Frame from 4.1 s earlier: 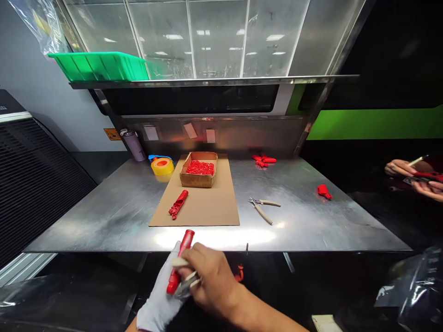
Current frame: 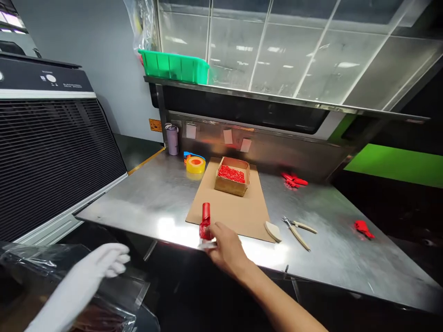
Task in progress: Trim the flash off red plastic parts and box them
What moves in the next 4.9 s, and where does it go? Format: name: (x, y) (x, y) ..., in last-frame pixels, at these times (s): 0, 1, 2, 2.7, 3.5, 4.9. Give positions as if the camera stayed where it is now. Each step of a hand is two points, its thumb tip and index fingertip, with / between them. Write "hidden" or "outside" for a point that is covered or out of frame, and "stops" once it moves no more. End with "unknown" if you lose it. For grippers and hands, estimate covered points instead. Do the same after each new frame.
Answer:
red plastic tubular part: (206, 222) (229, 295) (225, 293) (222, 282) (223, 286) (227, 288)
metal trimming knife: (208, 245) (252, 281) (244, 279) (247, 275) (245, 277) (245, 266)
left hand: (144, 246)/(144, 245) (253, 305)/(234, 301) (249, 301)/(228, 301) (248, 286)/(235, 291) (245, 290)/(232, 298) (247, 289)/(244, 287)
right hand: (211, 245)/(205, 239) (253, 282)/(265, 288) (248, 280)/(257, 283) (238, 299)/(249, 280) (249, 277)/(254, 284) (235, 276)/(248, 284)

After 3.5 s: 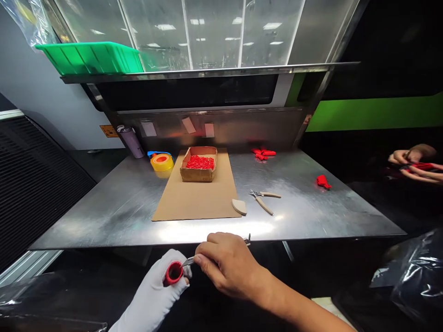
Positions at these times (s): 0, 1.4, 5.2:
red plastic tubular part: (173, 274) (178, 274) (181, 262)
beige wedge-shaped pad: (239, 207) (239, 207) (175, 274)
metal trimming knife: (192, 260) (193, 250) (181, 298)
left hand: (189, 272)/(182, 282) (194, 270)/(195, 269) (184, 243)/(192, 250)
right hand: (198, 258)/(201, 263) (183, 262)/(194, 265) (182, 276)/(180, 275)

